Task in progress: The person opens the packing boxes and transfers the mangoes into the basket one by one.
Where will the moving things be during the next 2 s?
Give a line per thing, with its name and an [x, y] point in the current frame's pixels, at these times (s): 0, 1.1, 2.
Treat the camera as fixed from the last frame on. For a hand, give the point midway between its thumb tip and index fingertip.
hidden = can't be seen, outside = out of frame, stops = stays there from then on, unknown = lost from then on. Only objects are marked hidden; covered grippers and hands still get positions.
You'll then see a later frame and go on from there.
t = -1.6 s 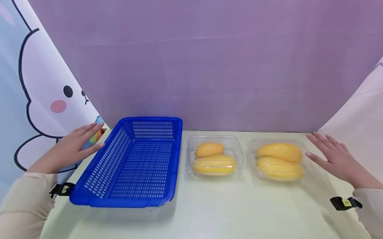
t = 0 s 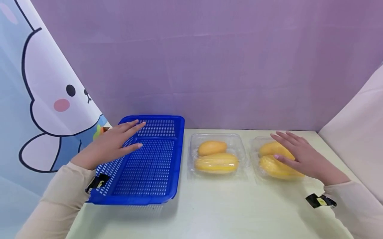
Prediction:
left hand: [142, 135] [169, 138] unknown
right hand: [272, 147] [253, 158] [231, 176]

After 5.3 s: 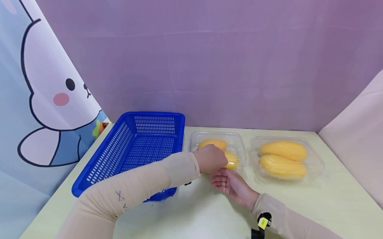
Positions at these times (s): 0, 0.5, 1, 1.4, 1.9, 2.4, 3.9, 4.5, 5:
left hand: [216, 166] [217, 164] [218, 163] [219, 164] [219, 162] [221, 156] [220, 135] [220, 130] [219, 127]

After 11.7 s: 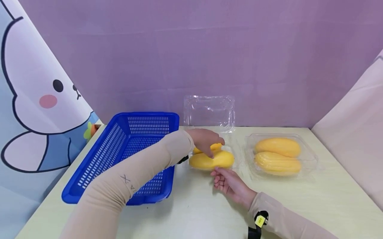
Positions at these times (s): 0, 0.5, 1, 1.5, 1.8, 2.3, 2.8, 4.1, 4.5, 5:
long yellow mango: [211, 160] [212, 160] [212, 161] [212, 161] [213, 161] [213, 162] [213, 162] [216, 155] [217, 153] [217, 147]
left hand: [218, 152] [219, 158] [221, 160] [221, 162] [221, 163] [222, 163] [222, 163] [224, 155] [225, 153] [225, 148]

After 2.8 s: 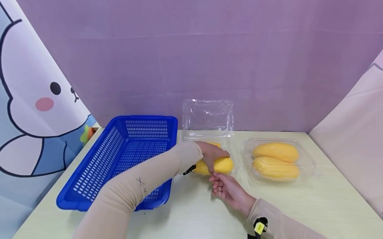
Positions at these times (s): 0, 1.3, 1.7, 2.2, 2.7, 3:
long yellow mango: [212, 166] [214, 159] [216, 157] [215, 151] [212, 144] [210, 141]
left hand: [220, 167] [222, 159] [223, 157] [223, 152] [219, 145] [215, 140]

